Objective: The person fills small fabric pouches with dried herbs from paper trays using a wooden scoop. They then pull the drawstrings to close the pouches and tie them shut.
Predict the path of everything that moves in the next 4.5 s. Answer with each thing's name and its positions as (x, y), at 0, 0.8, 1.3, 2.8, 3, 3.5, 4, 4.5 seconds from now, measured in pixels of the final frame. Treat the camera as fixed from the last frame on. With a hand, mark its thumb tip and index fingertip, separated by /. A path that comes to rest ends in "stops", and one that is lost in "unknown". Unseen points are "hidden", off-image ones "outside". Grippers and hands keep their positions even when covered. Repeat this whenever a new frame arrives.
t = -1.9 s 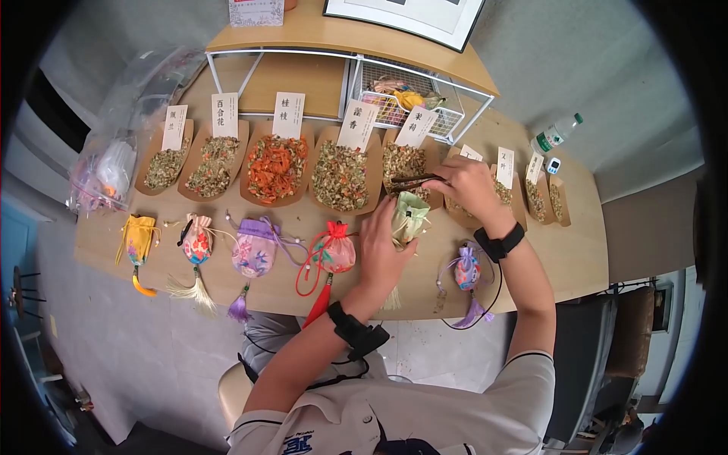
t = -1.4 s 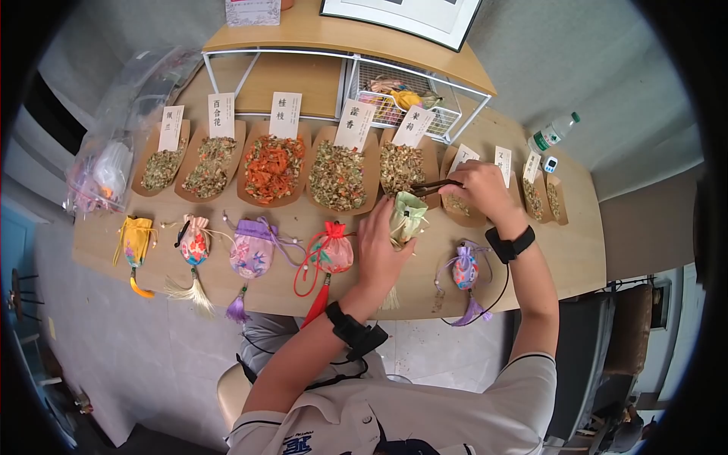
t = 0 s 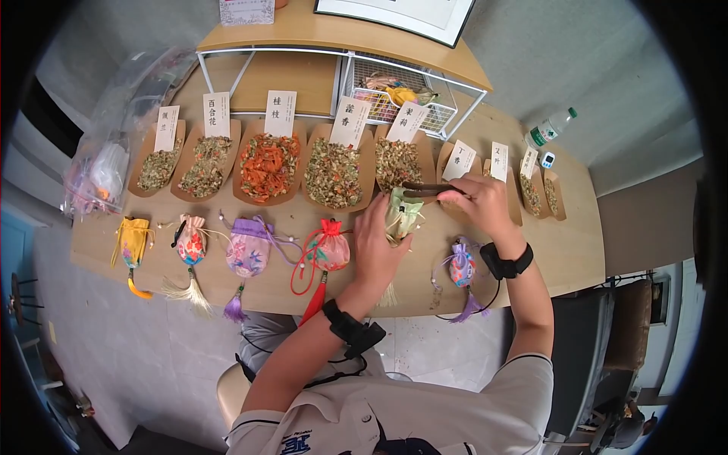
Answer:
dark wooden scoop: (432, 188) (417, 177) (414, 178) (421, 176) (420, 177) (424, 171) (437, 184) (431, 182)
right hand: (441, 197)/(453, 188) (422, 186)/(431, 173) (421, 182)/(433, 179) (425, 185)/(435, 176) (422, 187)/(431, 176) (430, 177)/(440, 172) (443, 192)/(452, 182) (435, 184)/(452, 178)

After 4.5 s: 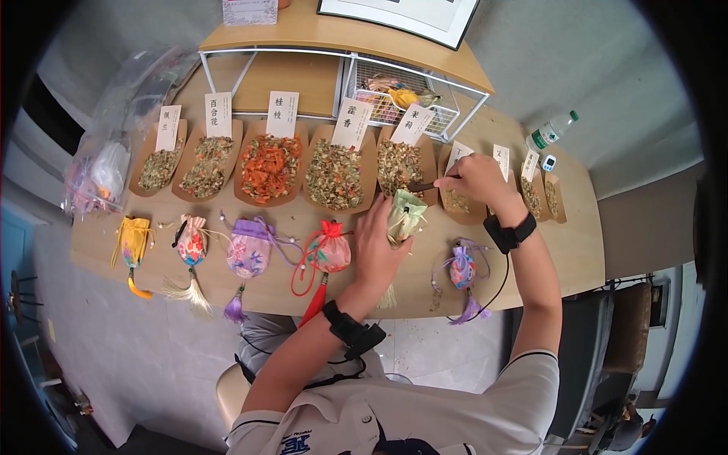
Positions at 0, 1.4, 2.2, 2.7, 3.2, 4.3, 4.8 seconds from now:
dark wooden scoop: (432, 184) (438, 190) (414, 160) (406, 154) (434, 159) (424, 182) (438, 187)
right hand: (437, 187)/(453, 181) (443, 197)/(452, 188) (420, 161)/(427, 156) (414, 157)/(421, 151) (442, 160)/(451, 157) (431, 186)/(445, 182) (445, 194)/(456, 185)

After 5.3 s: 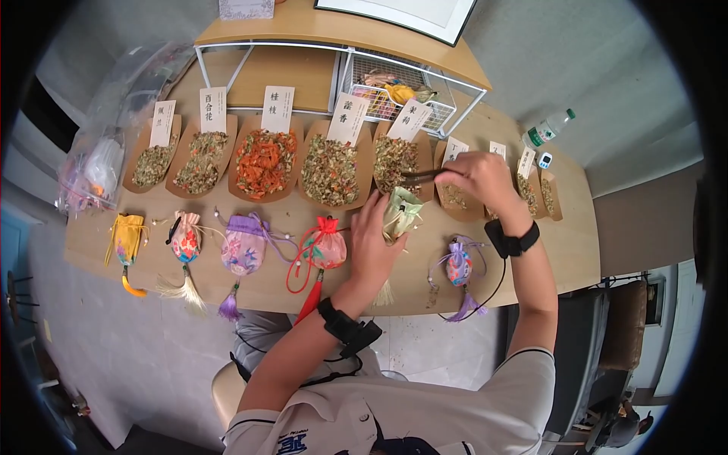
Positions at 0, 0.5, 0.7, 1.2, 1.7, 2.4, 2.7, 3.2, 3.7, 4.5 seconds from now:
dark wooden scoop: (431, 174) (420, 167) (416, 174) (413, 178) (432, 175) (433, 184) (423, 185) (412, 180) (431, 176) (429, 170)
right hand: (439, 182)/(450, 170) (424, 168)/(435, 167) (422, 178)/(432, 171) (421, 181)/(430, 177) (437, 182)/(447, 177) (439, 183)/(454, 179) (425, 184)/(444, 188) (419, 178)/(441, 186) (436, 179)/(450, 180) (435, 169)/(448, 168)

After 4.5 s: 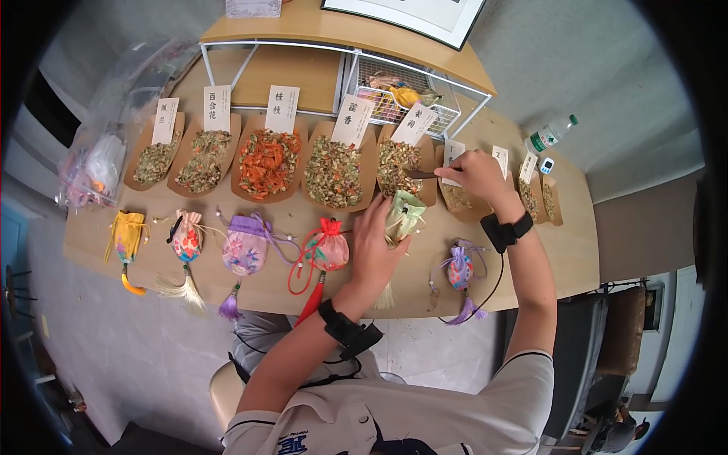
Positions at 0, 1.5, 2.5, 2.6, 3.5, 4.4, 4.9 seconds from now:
dark wooden scoop: (432, 174) (434, 199) (415, 181) (415, 181) (435, 192) (420, 181) (422, 178)
right hand: (438, 173)/(451, 172) (440, 202)/(453, 197) (422, 184)/(434, 179) (422, 185)/(433, 179) (441, 197)/(453, 193) (425, 179)/(444, 182) (428, 178)/(444, 181)

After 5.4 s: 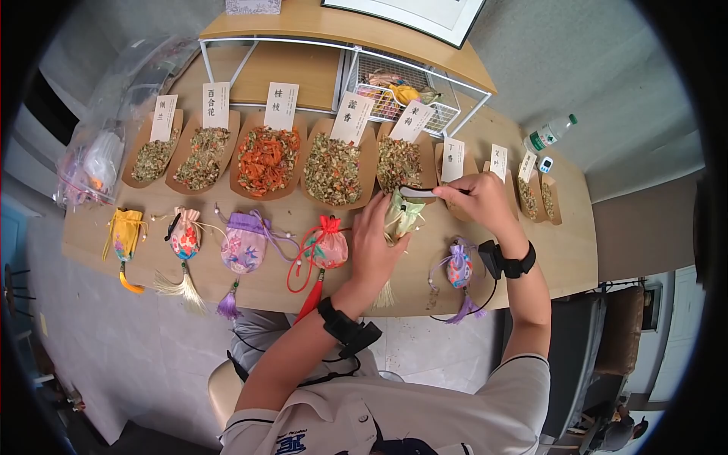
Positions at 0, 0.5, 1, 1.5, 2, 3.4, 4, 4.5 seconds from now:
dark wooden scoop: (431, 192) (422, 175) (415, 181) (435, 175) (437, 176) (421, 173) (434, 193) (433, 188)
right hand: (436, 190)/(448, 189) (428, 174)/(443, 173) (420, 181)/(437, 182) (439, 178)/(453, 178) (443, 178)/(454, 176) (426, 176)/(442, 178) (439, 196)/(454, 195) (437, 186)/(464, 190)

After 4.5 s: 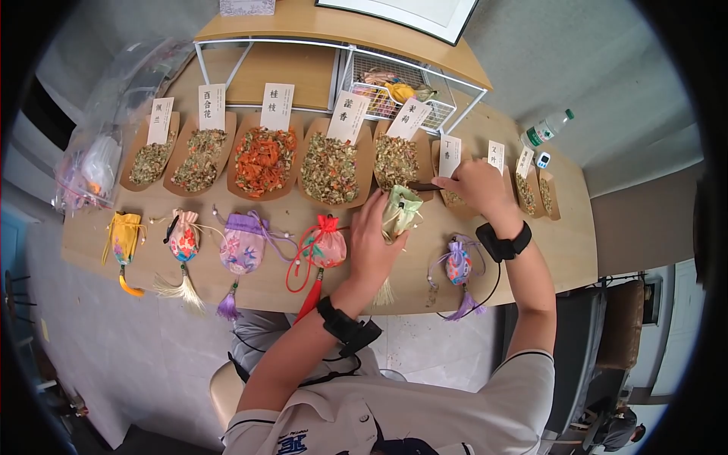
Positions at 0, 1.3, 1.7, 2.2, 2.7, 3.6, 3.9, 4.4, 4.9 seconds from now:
dark wooden scoop: (430, 185) (434, 183) (438, 186) (416, 174) (407, 181) (432, 191) (423, 158) (416, 170) (414, 177)
right hand: (434, 183)/(462, 187) (438, 183)/(455, 188) (442, 187)/(459, 187) (421, 174)/(445, 179) (412, 181)/(434, 184) (438, 192)/(454, 191) (426, 158)/(442, 157) (420, 167)/(438, 166) (418, 182)/(436, 176)

